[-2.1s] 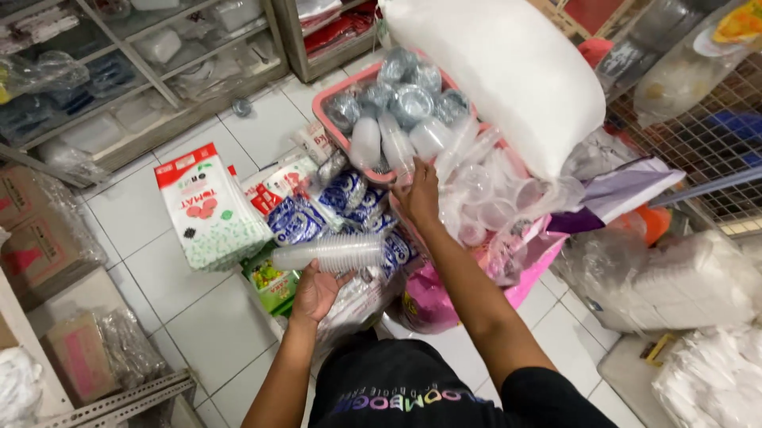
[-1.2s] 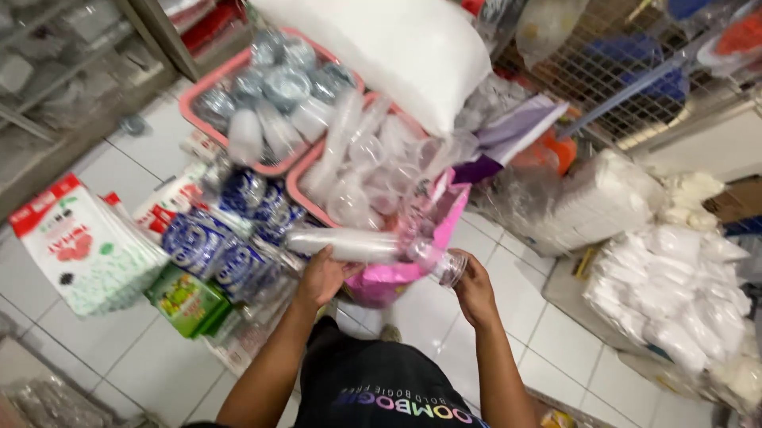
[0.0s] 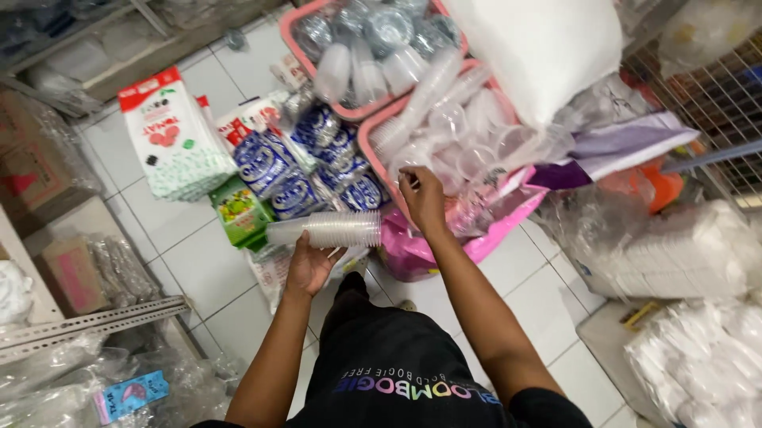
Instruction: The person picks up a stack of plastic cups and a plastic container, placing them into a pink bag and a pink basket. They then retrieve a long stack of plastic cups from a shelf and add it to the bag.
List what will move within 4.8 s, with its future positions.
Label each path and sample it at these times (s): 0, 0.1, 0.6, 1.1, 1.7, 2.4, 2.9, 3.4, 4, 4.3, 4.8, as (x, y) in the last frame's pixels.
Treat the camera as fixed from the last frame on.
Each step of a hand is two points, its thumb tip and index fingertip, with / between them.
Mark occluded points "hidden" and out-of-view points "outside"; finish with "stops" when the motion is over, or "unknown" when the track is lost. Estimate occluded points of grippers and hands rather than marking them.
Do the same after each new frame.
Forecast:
long stack of clear plastic cups: (326, 229) (312, 217) (303, 184) (349, 178) (427, 253) (342, 238) (280, 206) (331, 185) (432, 234) (435, 252) (334, 228)
clear plastic cup: hidden hidden hidden (433, 151) (472, 275) hidden hidden hidden hidden hidden hidden
clear plastic cup: hidden hidden hidden hidden hidden hidden hidden (427, 144) (483, 254) hidden hidden
left hand: (303, 233)/(324, 221) (289, 221)/(309, 211) (282, 185)/(301, 179) (328, 176)/(349, 171) (409, 248)/(421, 237) (318, 244)/(335, 229) (248, 214)/(271, 200) (304, 187)/(328, 178) (406, 224)/(422, 217) (413, 245)/(435, 240) (307, 234)/(335, 216)
right hand: (403, 179)/(403, 170) (387, 157)/(389, 147) (391, 150)/(390, 134) (453, 149)/(452, 132) (473, 271)/(480, 256) (435, 193)/(438, 181) (406, 144)/(406, 131) (440, 151)/(447, 126) (494, 250)/(497, 229) (491, 266)/(486, 245) (426, 183)/(426, 170)

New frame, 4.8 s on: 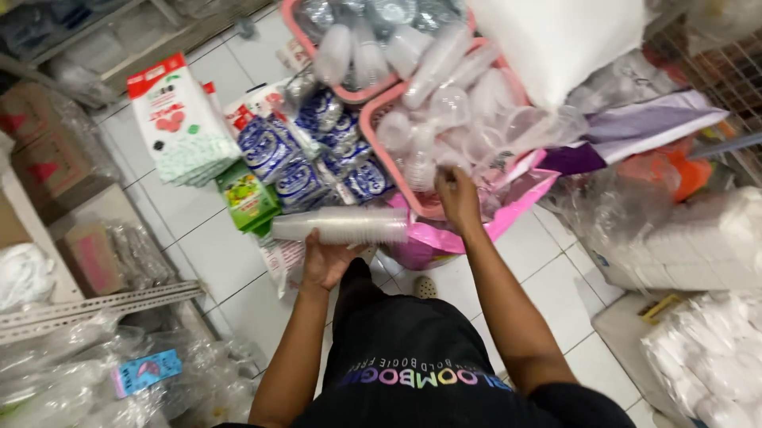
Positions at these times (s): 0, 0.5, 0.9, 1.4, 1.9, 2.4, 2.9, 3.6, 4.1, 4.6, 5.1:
long stack of clear plastic cups: (341, 226) (294, 194) (335, 176) (371, 180) (395, 211) (403, 205) (377, 188) (299, 178) (337, 172) (363, 177) (423, 197)
clear plastic cup: hidden hidden (423, 157) (460, 193) (465, 168) (493, 208) hidden hidden hidden hidden hidden
clear plastic cup: hidden hidden hidden hidden hidden hidden hidden hidden (413, 144) (421, 139) (494, 200)
left hand: (313, 232)/(343, 213) (266, 194)/(298, 181) (310, 167)/(345, 167) (346, 169)/(379, 170) (374, 208)/(394, 199) (377, 206)/(398, 193) (347, 185)/(380, 177) (267, 175)/(300, 166) (309, 168)/(338, 162) (333, 177)/(359, 165) (390, 189)/(417, 183)
right hand: (436, 180)/(437, 167) (412, 144)/(412, 124) (438, 172)/(448, 143) (476, 209)/(485, 192) (476, 171)/(490, 151) (522, 203)/(516, 193) (453, 191)/(454, 170) (405, 135)/(405, 113) (427, 154)/(434, 127) (445, 150)/(446, 113) (502, 194)/(491, 172)

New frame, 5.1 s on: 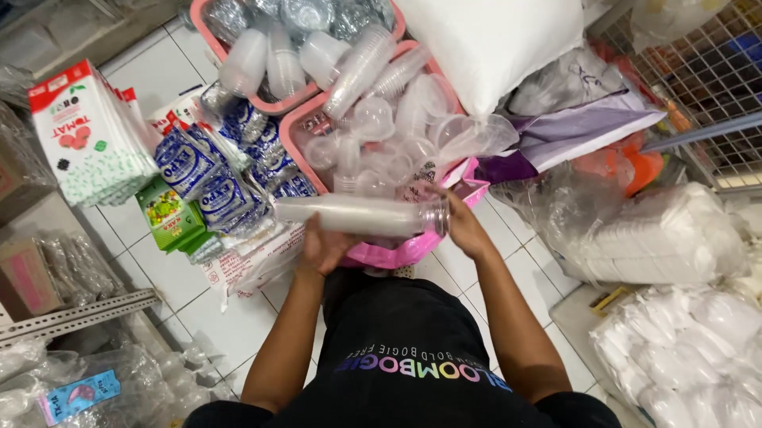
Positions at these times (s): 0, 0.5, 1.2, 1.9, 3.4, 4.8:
long stack of clear plastic cups: (352, 215) (332, 207) (252, 175) (231, 188) (350, 222) (265, 182)
clear plastic cup: hidden (407, 170) (364, 198) hidden hidden hidden
clear plastic cup: hidden hidden hidden (316, 158) (416, 226) hidden
left hand: (313, 210)/(349, 199) (295, 204)/(328, 193) (214, 164)/(260, 163) (189, 179)/(237, 175) (307, 219)/(341, 209) (215, 169)/(264, 167)
right hand: (435, 210)/(426, 186) (417, 190)/(427, 154) (370, 214)/(408, 180) (326, 168)/(320, 143) (428, 220)/(423, 198) (342, 212)/(337, 209)

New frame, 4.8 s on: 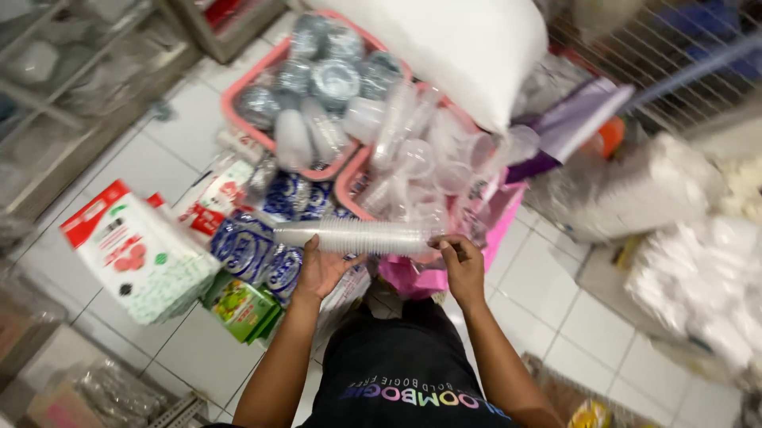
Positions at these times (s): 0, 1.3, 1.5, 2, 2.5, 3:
long stack of clear plastic cups: (354, 238) (364, 319) (361, 312) (348, 294) (343, 243) (358, 237)
clear plastic cup: hidden hidden hidden (430, 207) (435, 217) (482, 264)
left hand: (313, 238)/(343, 224) (340, 354)/(341, 323) (337, 349)/(336, 313) (316, 314)/(331, 288) (304, 246)/(328, 232) (315, 233)/(345, 221)
right hand: (445, 244)/(436, 242) (407, 219)/(395, 195) (403, 216)/(388, 192) (445, 199)/(450, 183) (446, 225)/(461, 200) (503, 263)/(509, 246)

